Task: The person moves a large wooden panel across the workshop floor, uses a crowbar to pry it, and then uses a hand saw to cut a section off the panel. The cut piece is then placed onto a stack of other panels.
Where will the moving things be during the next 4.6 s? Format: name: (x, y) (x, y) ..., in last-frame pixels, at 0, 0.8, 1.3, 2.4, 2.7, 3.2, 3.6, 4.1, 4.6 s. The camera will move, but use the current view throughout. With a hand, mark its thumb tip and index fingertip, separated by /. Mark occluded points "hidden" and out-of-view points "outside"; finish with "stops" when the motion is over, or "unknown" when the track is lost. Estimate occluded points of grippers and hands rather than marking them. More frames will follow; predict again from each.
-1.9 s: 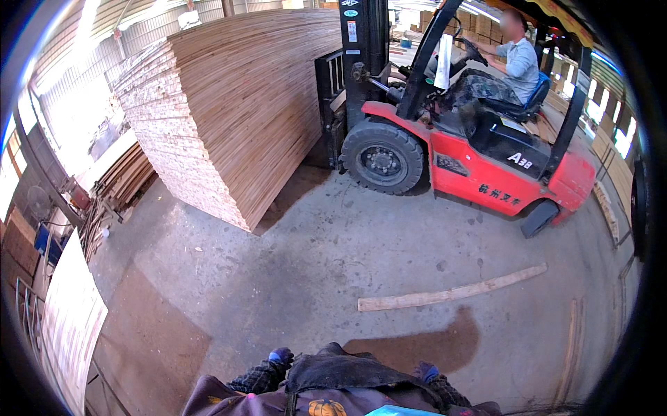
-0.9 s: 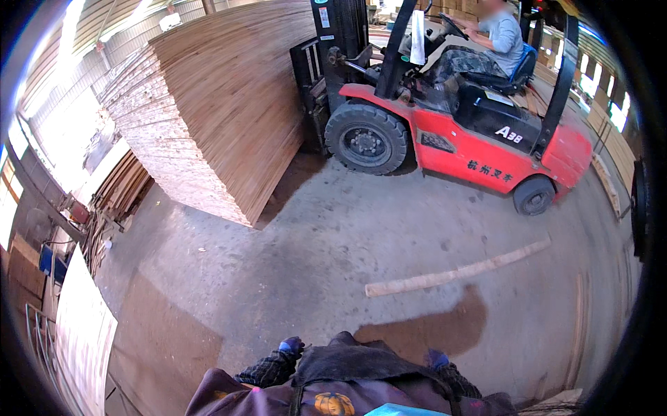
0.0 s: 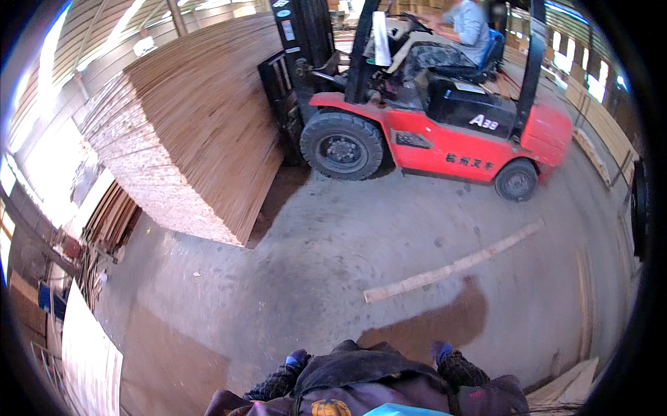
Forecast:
left hand: (312, 356)/(306, 358) (324, 351)/(316, 350) (321, 355)/(315, 353) (305, 344)/(310, 346) (296, 339)/(303, 341) (305, 331)/(305, 329) (342, 315)/(341, 316) (437, 292)/(434, 293) (457, 295)/(453, 295)
right hand: (435, 341)/(430, 342) (434, 362)/(434, 358) (431, 375)/(429, 372) (435, 366)/(434, 365) (432, 364)/(431, 361) (425, 383)/(423, 381) (429, 394)/(428, 394) (505, 358)/(500, 360) (538, 325)/(534, 328)

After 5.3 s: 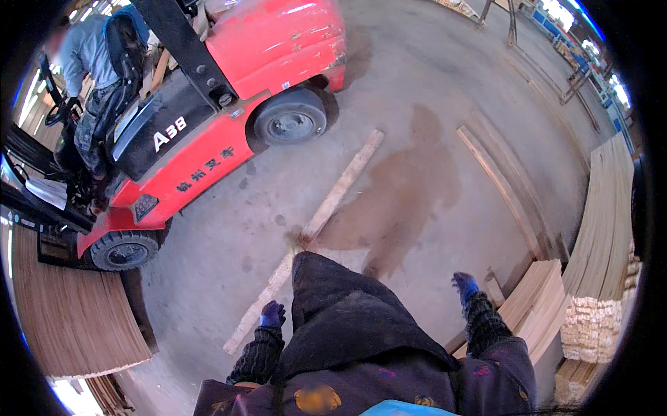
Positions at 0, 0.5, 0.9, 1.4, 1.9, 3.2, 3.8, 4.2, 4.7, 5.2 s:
left hand: (277, 303)/(279, 301) (288, 302)/(290, 301) (293, 301)/(292, 298) (291, 307)/(292, 305) (303, 340)/(305, 338) outside outside outside outside outside
right hand: (454, 273)/(453, 273) (446, 264)/(444, 263) (452, 284)/(451, 286) (436, 243)/(434, 242) (435, 260)/(433, 263) (249, 337)/(252, 336) (214, 354)/(216, 355) (200, 400)/(199, 397) (198, 386)/(197, 384) (173, 402)/(174, 401)

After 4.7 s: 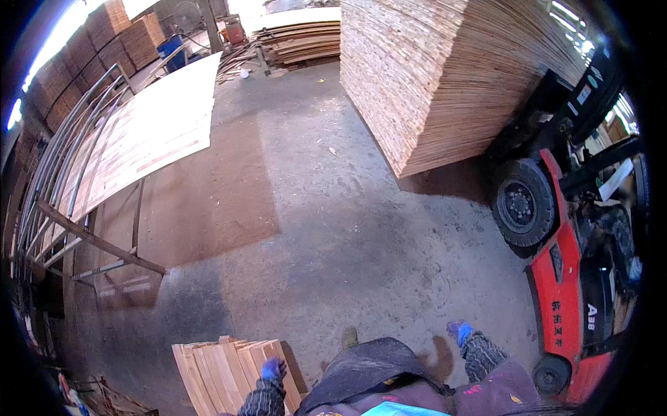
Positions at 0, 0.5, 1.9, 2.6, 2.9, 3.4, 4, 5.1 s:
left hand: (276, 358)/(280, 358) (286, 363)/(289, 369) (270, 259)/(271, 261) (275, 217)/(275, 217) (277, 200)/(278, 201) (277, 178)/(276, 179) (270, 165)/(271, 166) (272, 141)/(273, 141)
right hand: (448, 333)/(447, 329) (432, 284)/(427, 280) (402, 270)/(399, 273) (384, 238)/(381, 239) (382, 232)/(378, 235) (366, 214)/(363, 219) (350, 187)/(349, 191) (342, 162)/(340, 164)

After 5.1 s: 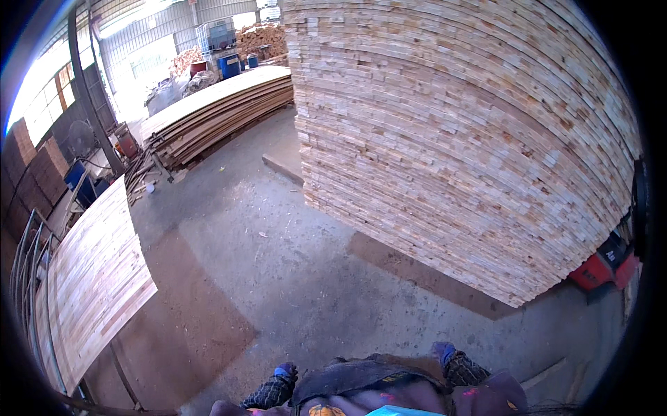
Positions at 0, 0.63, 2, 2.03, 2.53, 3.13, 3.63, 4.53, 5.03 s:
left hand: (296, 368)/(297, 368) (268, 345)/(269, 343) (225, 277)/(225, 278) (225, 277)/(225, 278) (228, 268)/(227, 269) (210, 219)/(211, 220) (199, 200)/(200, 201) (189, 177)/(188, 178) (184, 172)/(184, 173)
right hand: (436, 344)/(432, 345) (402, 319)/(399, 322) (332, 277)/(332, 282) (332, 279)/(332, 284) (332, 293)/(333, 291) (292, 243)/(291, 244) (261, 227)/(266, 227) (229, 195)/(233, 196) (218, 194)/(221, 193)

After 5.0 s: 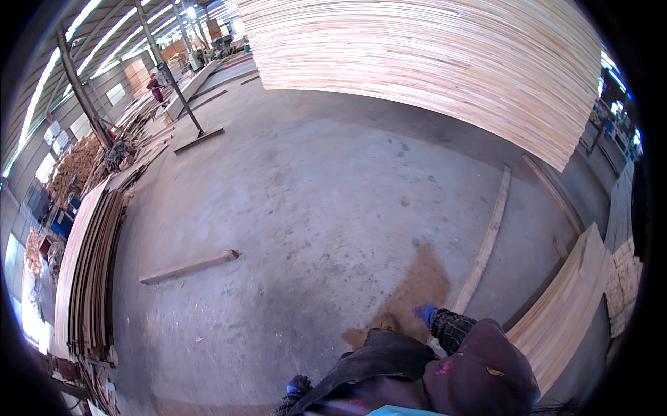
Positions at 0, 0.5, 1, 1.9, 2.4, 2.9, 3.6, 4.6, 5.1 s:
left hand: (311, 381)/(307, 381) (299, 387)/(306, 388) (314, 406)/(321, 401) outside outside outside outside outside outside
right hand: (414, 317)/(410, 312) (408, 312)/(406, 310) (392, 290)/(391, 293) (293, 300)/(294, 299) (173, 335)/(174, 337) (121, 392)/(125, 392) unknown

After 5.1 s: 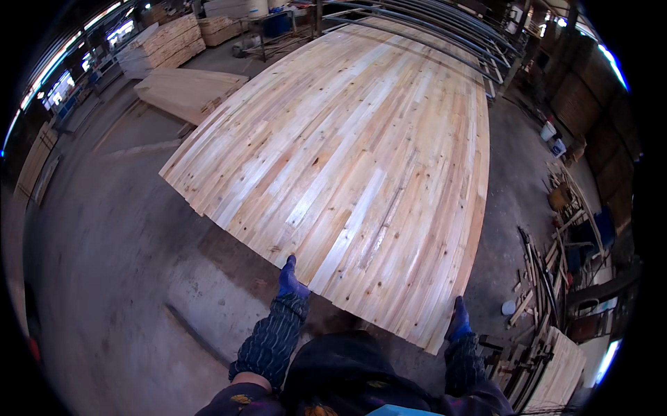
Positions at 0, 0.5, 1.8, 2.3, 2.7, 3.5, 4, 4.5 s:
large glued wooden panel: (365, 130) (352, 160) (394, 146) (383, 161) (384, 168) (389, 141) (447, 87) (464, 50)
left hand: (293, 255)/(306, 251) (286, 260)/(283, 260) (274, 274)/(285, 274) (263, 278)/(276, 289) (258, 283)/(271, 291) (361, 248)/(308, 262) (472, 174)/(436, 163) (507, 130)/(484, 134)
right hand: (461, 298)/(446, 297) (461, 296)/(440, 296) (461, 310)/(436, 312) (459, 318)/(445, 325) (461, 321)/(446, 325) (462, 308)/(457, 327) (511, 168)/(506, 174) (514, 115)/(511, 123)

